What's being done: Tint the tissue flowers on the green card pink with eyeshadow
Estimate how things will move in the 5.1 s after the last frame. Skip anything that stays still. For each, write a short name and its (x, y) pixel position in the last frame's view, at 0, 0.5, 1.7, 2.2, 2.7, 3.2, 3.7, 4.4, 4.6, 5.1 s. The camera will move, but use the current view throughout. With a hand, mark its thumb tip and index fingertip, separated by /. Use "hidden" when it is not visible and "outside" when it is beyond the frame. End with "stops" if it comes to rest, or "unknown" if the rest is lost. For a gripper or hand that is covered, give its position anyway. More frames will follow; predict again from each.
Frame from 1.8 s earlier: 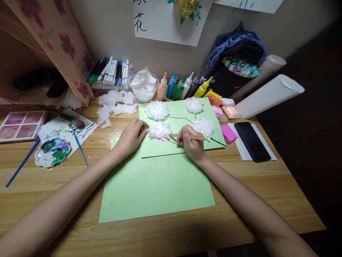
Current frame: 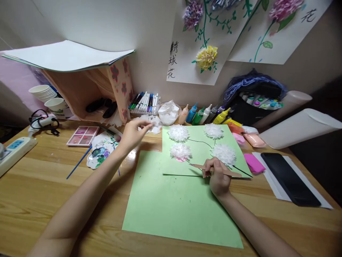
wooden sculpting tool: (216, 171) (217, 173) (200, 158) (210, 156) (206, 164) (207, 165) (204, 166) (204, 164) (203, 161) (195, 143)
small white tissue square: (153, 127) (191, 163) hidden hidden hidden hidden hidden hidden hidden hidden
left hand: (154, 126)/(154, 127) (189, 161)/(187, 164) (167, 151)/(174, 143) stops
right hand: (215, 160)/(206, 172) (217, 163)/(208, 175) (194, 150)/(195, 161) (206, 147)/(202, 159) (201, 155)/(198, 167) (201, 156)/(199, 168) (196, 157)/(197, 168) (196, 155)/(196, 167) (196, 153)/(195, 165) (188, 136)/(190, 150)

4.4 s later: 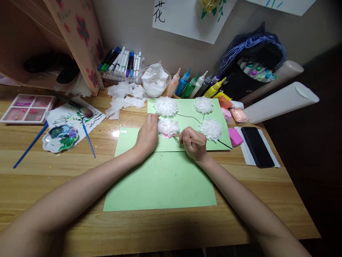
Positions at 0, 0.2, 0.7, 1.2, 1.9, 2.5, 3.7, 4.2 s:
wooden sculpting tool: (191, 140) (190, 137) (184, 117) (204, 145) (200, 147) (207, 144) (192, 129) (197, 143)
small white tissue square: hidden hidden hidden hidden (114, 102) (175, 141) (177, 134) hidden
left hand: (151, 129)/(161, 118) (151, 129)/(161, 118) (152, 128)/(161, 118) (144, 116)/(153, 109) (114, 101)/(112, 104) (175, 143)/(173, 145) (151, 119)/(156, 116) (152, 119)/(157, 116)
right hand: (184, 131)/(182, 143) (185, 128)/(182, 141) (176, 109)/(177, 126) (202, 134)/(193, 146) (199, 136)/(190, 148) (208, 134)/(196, 145) (186, 121)/(185, 135) (194, 133)/(189, 147)

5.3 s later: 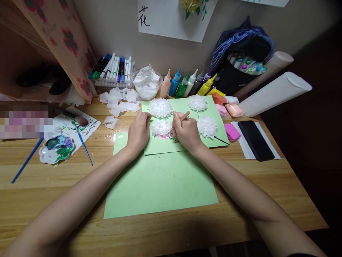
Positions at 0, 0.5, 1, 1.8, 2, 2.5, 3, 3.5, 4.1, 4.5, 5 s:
wooden sculpting tool: (181, 120) (189, 146) (187, 139) (195, 125) (195, 140) (188, 137) (182, 124) (201, 144) (204, 146) (202, 143) (207, 149)
small white tissue square: hidden hidden hidden hidden hidden hidden hidden hidden (110, 119) (130, 105) (175, 144)
left hand: (147, 122)/(152, 119) (147, 122)/(152, 119) (147, 122)/(151, 119) (147, 122)/(151, 119) (146, 122)/(151, 119) (146, 122)/(151, 119) (146, 123)/(152, 119) (139, 116)/(144, 114) (107, 110)/(109, 113) (130, 102)/(129, 107) (170, 137)/(170, 139)
right hand: (173, 113)/(173, 128) (183, 139)/(182, 150) (179, 131)/(180, 143) (188, 116)/(188, 134) (191, 130)/(189, 145) (181, 130)/(180, 143) (173, 118)/(175, 133) (201, 136)/(193, 149) (202, 137)/(194, 149) (202, 134)/(193, 146) (209, 142)/(197, 153)

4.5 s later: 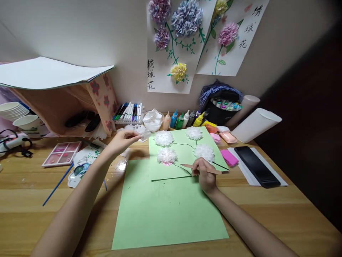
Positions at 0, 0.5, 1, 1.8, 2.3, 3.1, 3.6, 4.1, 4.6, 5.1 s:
wooden sculpting tool: (201, 168) (206, 174) (193, 169) (186, 155) (197, 158) (185, 151) (200, 162) (203, 165) (203, 166) (195, 172)
small white tissue square: (143, 138) (179, 169) (178, 165) hidden hidden hidden hidden hidden hidden hidden
small white tissue square: hidden hidden hidden (126, 150) (126, 150) (126, 150) (126, 150) (125, 152) (144, 152) (174, 169)
left hand: (143, 136)/(142, 139) (174, 163)/(175, 165) (173, 161)/(173, 162) (150, 151)/(155, 150) (151, 151)/(156, 150) (150, 153)/(156, 150) (150, 153)/(156, 150) (120, 154)/(121, 152) (145, 153)/(142, 155) (168, 167)/(169, 169)
right hand: (199, 159)/(194, 171) (205, 166)/(198, 177) (187, 163)/(187, 172) (179, 149)/(181, 161) (193, 150)/(192, 162) (180, 144)/(180, 157) (199, 153)/(193, 164) (202, 158)/(196, 167) (203, 157)/(196, 167) (192, 167)/(189, 177)

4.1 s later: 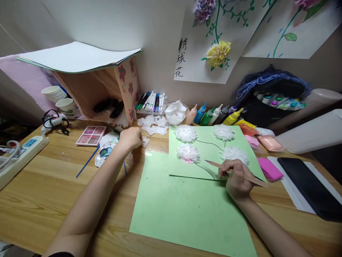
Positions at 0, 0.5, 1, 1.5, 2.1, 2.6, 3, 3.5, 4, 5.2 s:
wooden sculpting tool: (236, 172) (235, 173) (224, 178) (216, 175) (214, 170) (219, 159) (216, 170) (212, 158) (231, 168) (217, 171)
small white tissue square: (144, 141) (167, 146) (196, 168) (197, 166) hidden hidden hidden hidden hidden hidden
small white tissue square: hidden hidden (145, 141) (145, 141) (145, 141) (145, 141) (145, 141) (145, 141) (145, 141) (196, 178)
left hand: (140, 143)/(140, 141) (167, 147)/(164, 149) (189, 165)/(190, 167) (191, 161)/(191, 164) (171, 151)/(177, 149) (171, 152)/(178, 148) (170, 152)/(177, 149) (170, 152)/(177, 148) (161, 143)/(162, 141) (192, 171)/(194, 174)
right hand: (236, 163)/(224, 171) (238, 163)/(225, 172) (222, 172)/(215, 181) (209, 169)/(207, 177) (209, 163)/(207, 174) (214, 148)/(211, 162) (210, 161)/(208, 173) (206, 149)/(204, 162) (226, 156)/(219, 169) (214, 162)/(210, 172)

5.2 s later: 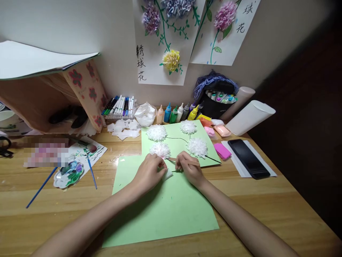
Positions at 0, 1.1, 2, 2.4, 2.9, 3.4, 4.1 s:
wooden sculpting tool: (183, 163) (184, 162) (184, 154) (178, 156) (172, 146) (190, 165) (187, 167)
small white tissue square: (168, 173) (169, 157) hidden hidden hidden hidden hidden
small white tissue square: hidden hidden hidden hidden hidden (133, 135) (152, 159)
left hand: (164, 168)/(165, 170) (148, 152)/(150, 152) (147, 156)/(148, 153) (147, 155)/(148, 153) (147, 156)/(148, 154) (135, 140)/(134, 138) (150, 153)/(149, 156)
right hand: (179, 156)/(177, 165) (178, 157)/(176, 165) (178, 146)/(178, 159) (172, 149)/(174, 161) (166, 141)/(169, 154) (186, 158)/(181, 169) (184, 160)/(179, 172)

